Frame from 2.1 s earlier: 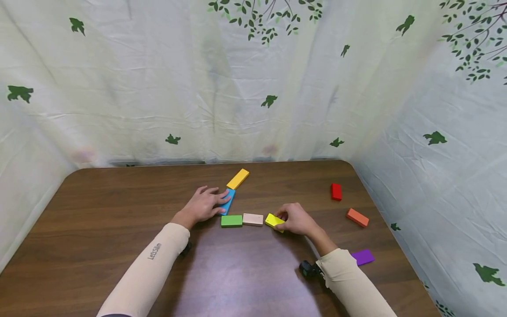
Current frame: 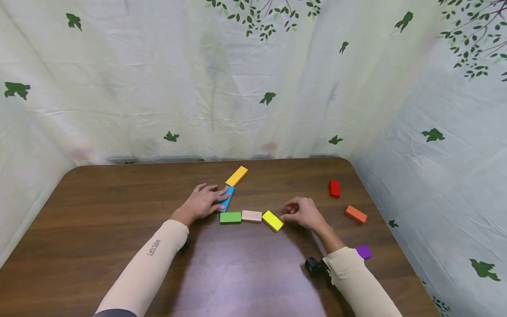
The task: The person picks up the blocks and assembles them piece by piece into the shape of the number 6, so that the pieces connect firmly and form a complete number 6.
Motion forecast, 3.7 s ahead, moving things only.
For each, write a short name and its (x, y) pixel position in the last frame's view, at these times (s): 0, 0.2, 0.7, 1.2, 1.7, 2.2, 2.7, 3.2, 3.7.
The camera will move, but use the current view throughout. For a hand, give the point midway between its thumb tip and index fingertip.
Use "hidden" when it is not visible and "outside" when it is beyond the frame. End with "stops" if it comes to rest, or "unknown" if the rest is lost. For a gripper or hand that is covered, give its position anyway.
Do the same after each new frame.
right hand: (275, 212) (287, 206) (309, 190) (322, 183) (325, 183) (326, 184) (325, 186) (323, 187) (322, 190)

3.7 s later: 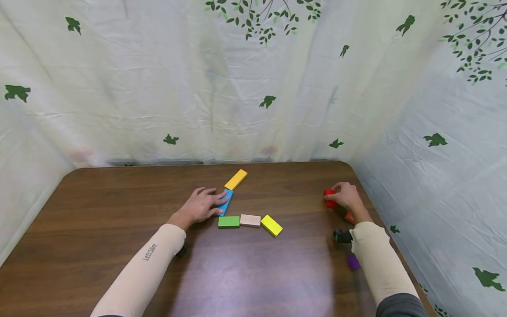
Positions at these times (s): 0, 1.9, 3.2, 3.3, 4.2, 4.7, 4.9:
red block: (330, 198) (306, 222) (294, 238) (293, 239) (288, 244) stops
right hand: (322, 194) (296, 216) (283, 233) (282, 234) (277, 239) stops

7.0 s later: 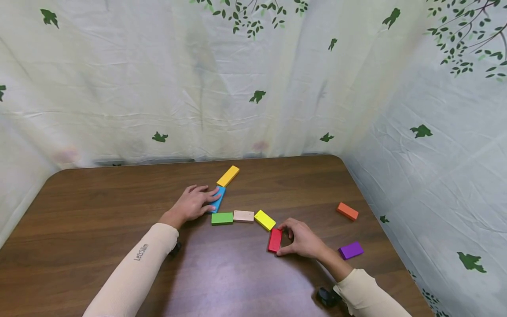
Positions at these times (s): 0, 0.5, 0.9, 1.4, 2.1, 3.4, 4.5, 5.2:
orange block: (347, 211) (347, 211) (347, 211) (347, 211) (346, 210) (345, 211) (312, 211) (292, 216)
right hand: (269, 241) (268, 242) (270, 239) (299, 214) (332, 207) (336, 212) (304, 212) (282, 218)

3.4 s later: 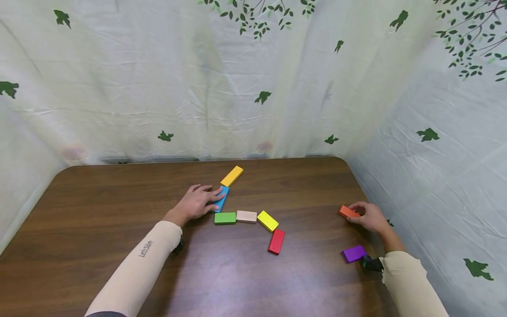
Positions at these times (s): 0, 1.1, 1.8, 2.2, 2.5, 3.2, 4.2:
orange block: (349, 213) (316, 213) (295, 218) (285, 224) (278, 227) (265, 236) (257, 253)
right hand: (340, 214) (307, 214) (286, 219) (275, 225) (268, 228) (255, 237) (248, 253)

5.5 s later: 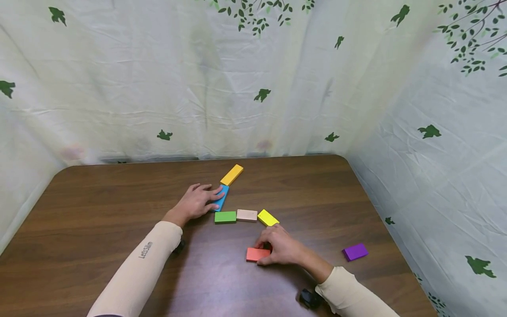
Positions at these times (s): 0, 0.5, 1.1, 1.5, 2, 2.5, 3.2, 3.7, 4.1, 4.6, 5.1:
purple block: (356, 252) (356, 252) (356, 252) (356, 252) (356, 252) (356, 252) (356, 252) (355, 250) (350, 248) (339, 246) (318, 240)
right hand: (249, 255) (250, 255) (250, 256) (260, 251) (300, 239) (333, 244) (346, 252) (346, 251) (341, 251) (329, 247) (309, 242)

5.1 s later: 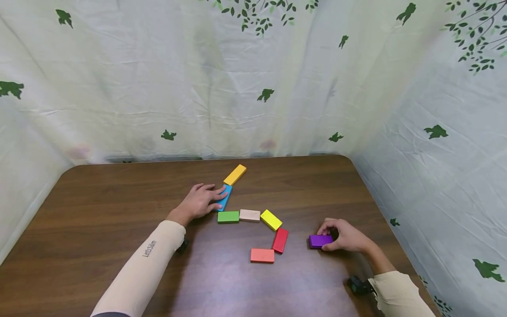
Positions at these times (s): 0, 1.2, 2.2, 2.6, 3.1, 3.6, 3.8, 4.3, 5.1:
purple block: (321, 241) (285, 237) (252, 241) (242, 243) (233, 248) (233, 253) stops
right hand: (312, 243) (276, 238) (244, 242) (234, 244) (225, 249) (226, 254) (226, 255) (222, 253) (222, 257)

